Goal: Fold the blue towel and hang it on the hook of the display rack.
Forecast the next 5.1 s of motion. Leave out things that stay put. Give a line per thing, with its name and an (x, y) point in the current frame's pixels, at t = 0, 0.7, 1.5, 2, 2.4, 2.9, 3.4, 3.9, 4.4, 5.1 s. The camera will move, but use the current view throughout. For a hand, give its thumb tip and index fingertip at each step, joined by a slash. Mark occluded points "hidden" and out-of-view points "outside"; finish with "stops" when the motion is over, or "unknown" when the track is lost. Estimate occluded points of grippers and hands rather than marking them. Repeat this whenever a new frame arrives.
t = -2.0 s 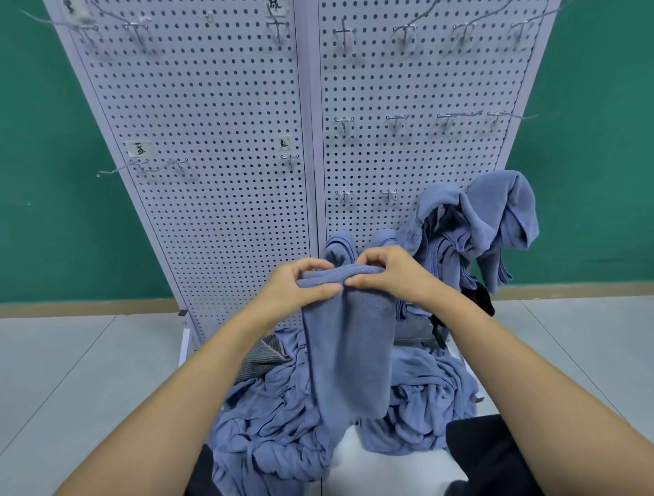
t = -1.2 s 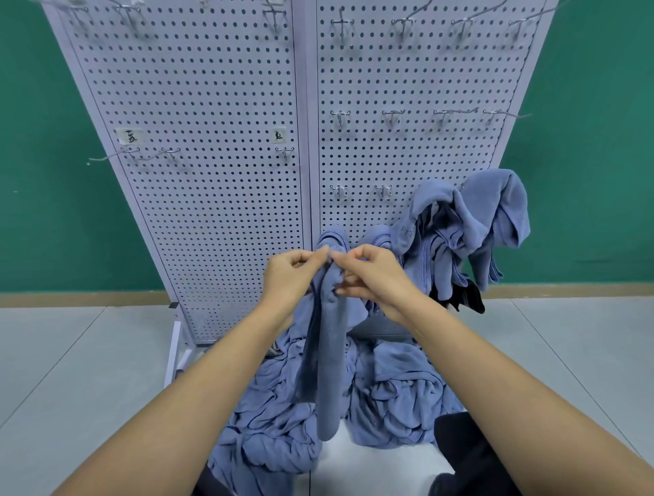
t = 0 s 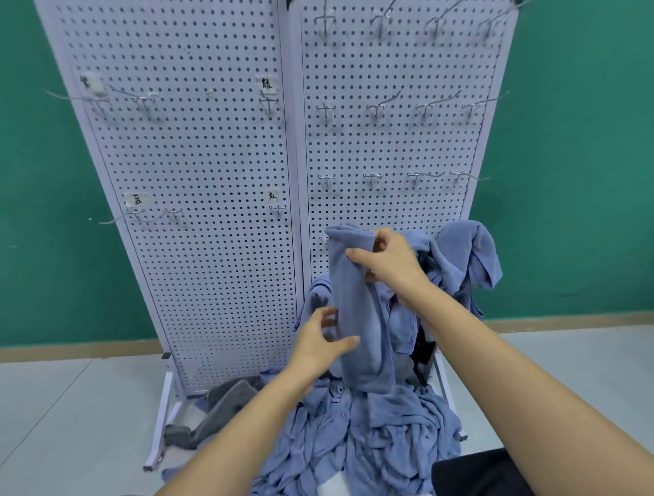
blue towel: (360, 307) (363, 280) (379, 238) (372, 249) (369, 261) stops
blue towel: hidden hidden hidden hidden hidden hidden hidden (305, 419) (306, 400) (330, 405)
left hand: (359, 335)/(340, 310) (346, 288)/(348, 280) (361, 241)/(366, 234) (355, 257)/(361, 241) (360, 281)/(347, 263) (297, 401)/(298, 404) (288, 417)/(288, 406) (297, 405)/(297, 403) (300, 341)/(303, 347) (350, 371)/(345, 369)
right hand: (350, 253)/(365, 252) (422, 275)/(429, 289) (400, 237)/(401, 239) (392, 257)/(394, 249) (386, 294)/(395, 271) (359, 417)/(357, 418) (317, 411)/(316, 405) (311, 408)/(317, 414) (331, 364)/(336, 363) (334, 300)/(325, 298)

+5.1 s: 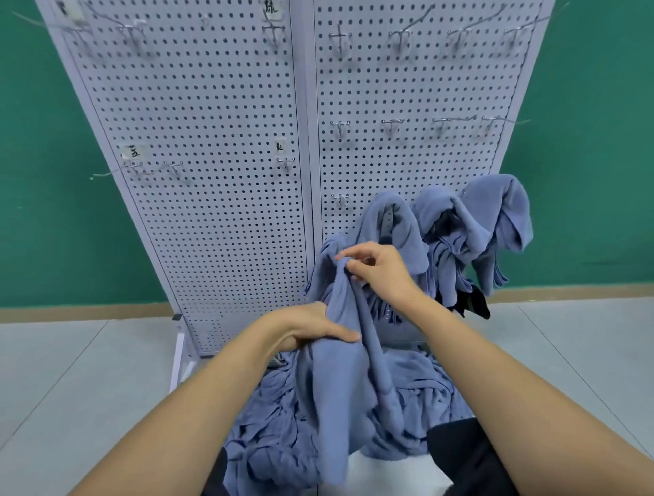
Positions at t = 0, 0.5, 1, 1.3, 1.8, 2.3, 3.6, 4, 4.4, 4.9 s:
blue towel: (342, 368) (326, 303) (322, 325) (336, 317) (330, 326) (336, 337) (334, 337) (323, 319) (333, 333) (332, 341)
left hand: (365, 333)/(359, 332) (295, 236)/(317, 239) (267, 243)/(277, 249) (252, 260)/(256, 267) (249, 265)/(250, 268) (250, 272)/(248, 272) (249, 291)/(250, 278) (232, 263)/(235, 273) (278, 254)/(277, 259) (331, 267)/(332, 263)
right hand: (348, 260)/(338, 257) (349, 275)/(351, 308) (388, 246)/(377, 253) (412, 242)/(403, 249) (416, 259)/(412, 264) (418, 255)/(425, 260) (425, 279)/(419, 268) (418, 255)/(418, 266) (370, 245)/(377, 256) (350, 268)/(332, 264)

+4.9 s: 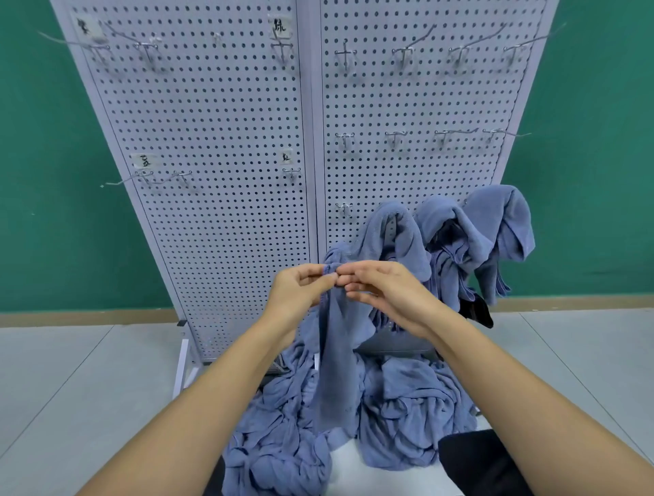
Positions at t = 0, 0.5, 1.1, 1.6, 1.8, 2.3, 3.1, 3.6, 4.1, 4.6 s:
blue towel: (336, 348) (340, 350) (342, 355) (355, 335) (350, 325) (352, 347) (344, 257) (346, 231) (346, 192) (345, 217)
left hand: (336, 275)/(337, 271) (317, 273)/(319, 269) (334, 286)/(325, 296) (351, 300)/(344, 281) (334, 283)/(337, 259) (317, 281)/(316, 270) (312, 271)/(310, 260) (336, 238)/(337, 232) (325, 196)/(332, 195) (333, 232)/(339, 216)
right hand: (354, 276)/(337, 272) (354, 283)/(359, 287) (350, 294)/(360, 296) (361, 284)/(346, 280) (360, 277)/(361, 265) (352, 270)/(360, 271) (414, 242)/(440, 254) (351, 253)/(353, 214) (370, 194)/(376, 201) (360, 230)/(363, 221)

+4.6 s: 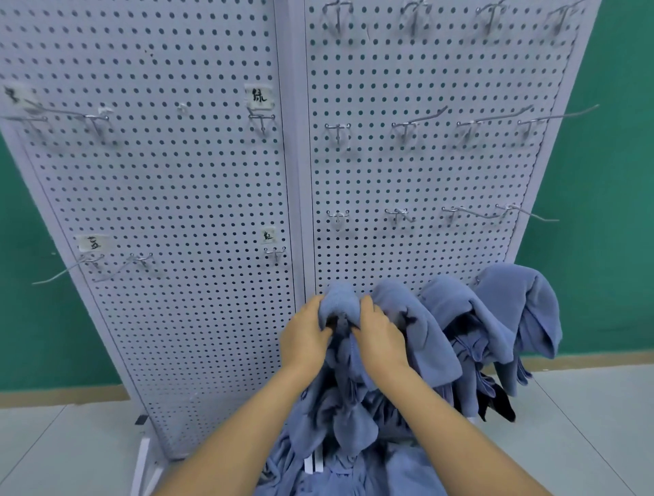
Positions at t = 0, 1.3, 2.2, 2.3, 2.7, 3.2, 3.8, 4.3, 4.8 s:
blue towel: (339, 305) (337, 332) stops
blue towel: hidden outside outside outside outside outside (315, 470) outside outside
left hand: (326, 325)/(332, 305) outside outside outside (332, 438)/(302, 445) (351, 473)/(348, 466) (276, 381)/(307, 403) (236, 400)/(237, 406) (231, 405)/(223, 409)
right hand: (358, 320)/(361, 307) outside outside outside (338, 433)/(348, 421) (338, 413)/(334, 400) (361, 399)/(348, 405) (427, 369)/(423, 378) (446, 381)/(461, 394)

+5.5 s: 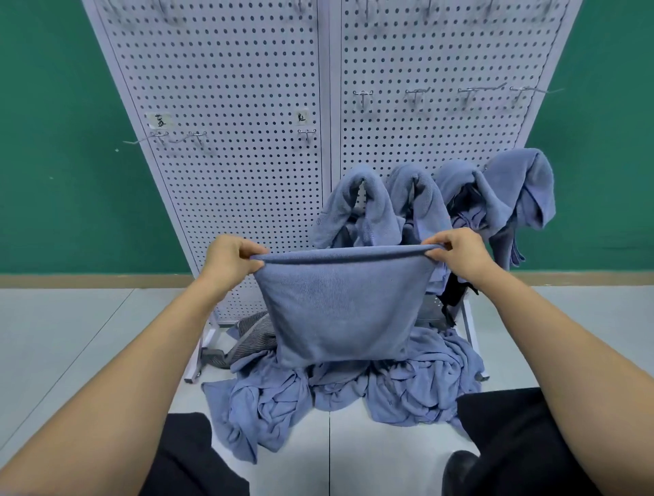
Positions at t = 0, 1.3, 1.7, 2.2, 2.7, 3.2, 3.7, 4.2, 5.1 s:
blue towel: (342, 304) (352, 298) (344, 296) (351, 312) (348, 312) (357, 302) (348, 301) (389, 256) (466, 167)
left hand: (260, 264)/(266, 251) (340, 226)/(344, 225) (341, 225)/(352, 222) (336, 224)/(339, 228) (342, 248)/(329, 257) (366, 246)/(359, 234) (353, 230)/(350, 217) (387, 263)/(366, 243) (493, 144)/(491, 148)
right hand: (430, 252)/(423, 248) (350, 227)/(347, 229) (369, 229)/(366, 208) (357, 244)/(367, 240) (367, 251)/(376, 249) (367, 228)/(369, 229) (363, 245)/(367, 241) (389, 183)/(409, 184) (500, 164)/(507, 120)

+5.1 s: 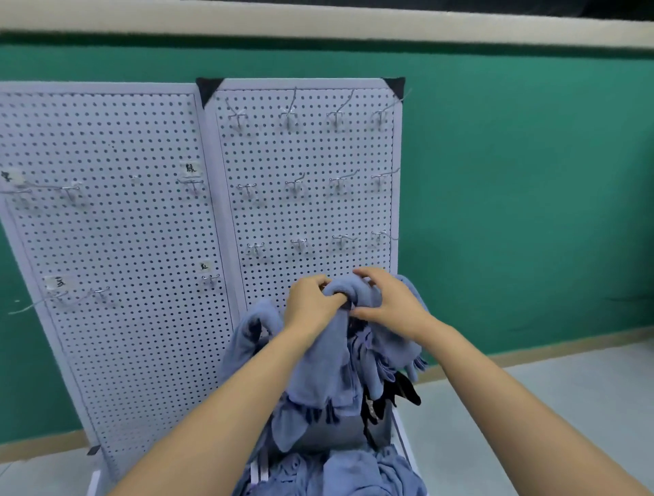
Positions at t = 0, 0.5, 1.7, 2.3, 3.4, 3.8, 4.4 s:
blue towel: (342, 302) (404, 226) (391, 255) stops
blue towel: hidden hidden hidden outside outside (278, 454) (243, 469)
left hand: (342, 295)/(338, 301) (379, 242)/(386, 233) (318, 361)/(318, 363) outside (258, 484)/(257, 483) (269, 407)/(257, 419) (210, 362)/(233, 369)
right hand: (350, 310)/(353, 272) (431, 228)/(417, 212) (347, 375)/(344, 363) outside (270, 492)/(280, 487) (289, 372)/(286, 376) (270, 392)/(279, 425)

